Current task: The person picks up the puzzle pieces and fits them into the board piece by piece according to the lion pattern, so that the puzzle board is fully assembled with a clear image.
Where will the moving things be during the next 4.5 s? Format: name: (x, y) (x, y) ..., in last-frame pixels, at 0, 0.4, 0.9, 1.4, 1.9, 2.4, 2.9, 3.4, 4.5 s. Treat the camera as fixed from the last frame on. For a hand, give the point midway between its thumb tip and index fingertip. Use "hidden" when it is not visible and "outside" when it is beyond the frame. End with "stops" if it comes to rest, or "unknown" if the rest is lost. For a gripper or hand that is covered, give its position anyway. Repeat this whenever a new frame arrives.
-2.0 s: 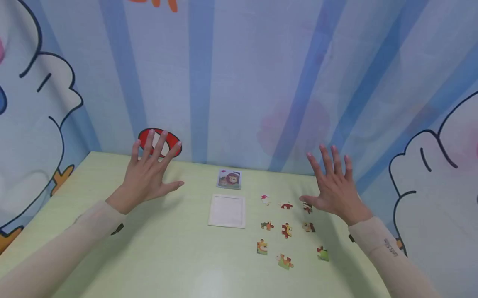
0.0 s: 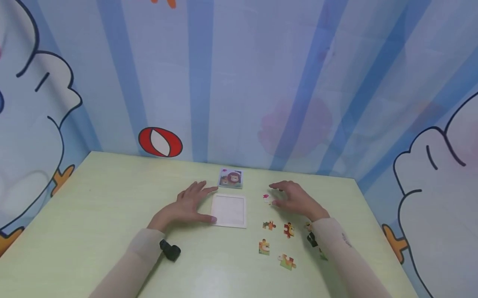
white puzzle piece with pink mark: (267, 199) (267, 198) (267, 198) (259, 193) (248, 194) (235, 200) (229, 202) (224, 200) (220, 200)
right hand: (269, 190) (266, 194) (267, 194) (261, 190) (250, 188) (237, 192) (231, 194) (227, 193) (222, 193)

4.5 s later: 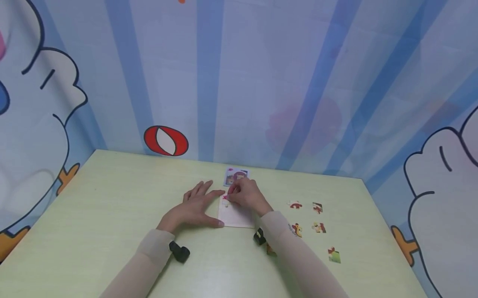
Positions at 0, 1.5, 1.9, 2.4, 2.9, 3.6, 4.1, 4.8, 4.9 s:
puzzle piece with red-brown mane arc: (296, 204) (296, 204) (296, 204) (296, 204) (292, 201) (277, 195) (263, 193) (246, 196) (243, 198)
right hand: (228, 192) (273, 188) (286, 193) (290, 199) (290, 195) (276, 190) (263, 188) (247, 191) (245, 192)

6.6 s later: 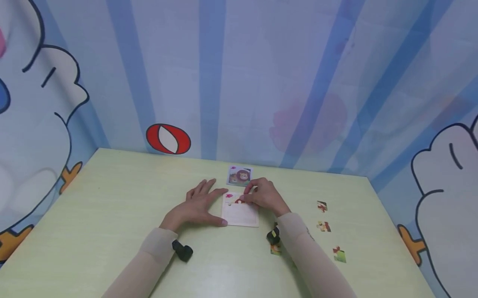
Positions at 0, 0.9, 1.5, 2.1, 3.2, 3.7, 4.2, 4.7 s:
puzzle piece with dark corner and brown patch: (322, 206) (322, 206) (322, 206) hidden (323, 205) (323, 204) (309, 202) (297, 198)
right hand: (243, 193) (253, 189) (267, 191) (283, 192) (314, 199) (315, 200) (303, 196) (291, 193)

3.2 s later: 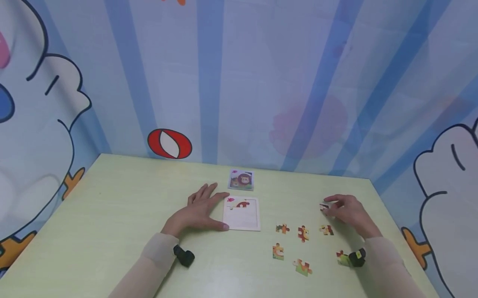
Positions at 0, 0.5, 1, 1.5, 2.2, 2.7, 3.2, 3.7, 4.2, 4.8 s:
puzzle piece with dark corner and brown patch: (325, 208) (325, 207) (311, 205) (298, 201) (284, 202) (274, 202) (264, 201) (255, 203) (250, 203) (250, 203)
right hand: (316, 202) (317, 203) (305, 199) (293, 196) (281, 195) (271, 195) (262, 194) (254, 197) (249, 197) (249, 199)

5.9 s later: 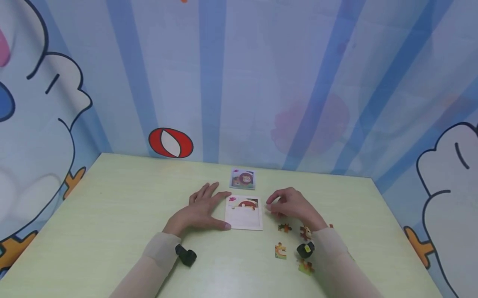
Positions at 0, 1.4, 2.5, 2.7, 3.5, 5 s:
green and orange puzzle piece: (285, 228) (285, 226) (264, 213) (260, 210) (247, 207) (235, 210)
right hand: (264, 202) (282, 221) (263, 204) (260, 201) (247, 200) (237, 200)

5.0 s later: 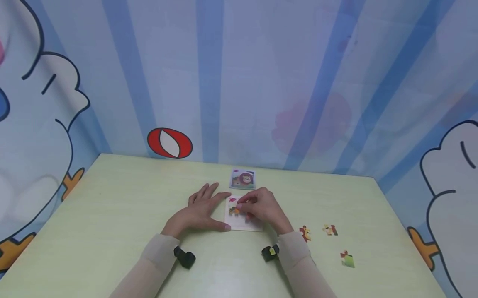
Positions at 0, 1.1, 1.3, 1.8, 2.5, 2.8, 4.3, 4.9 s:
right hand: (237, 201) (236, 203) (236, 202) (235, 203) (235, 203) (235, 205) (260, 193) (283, 201)

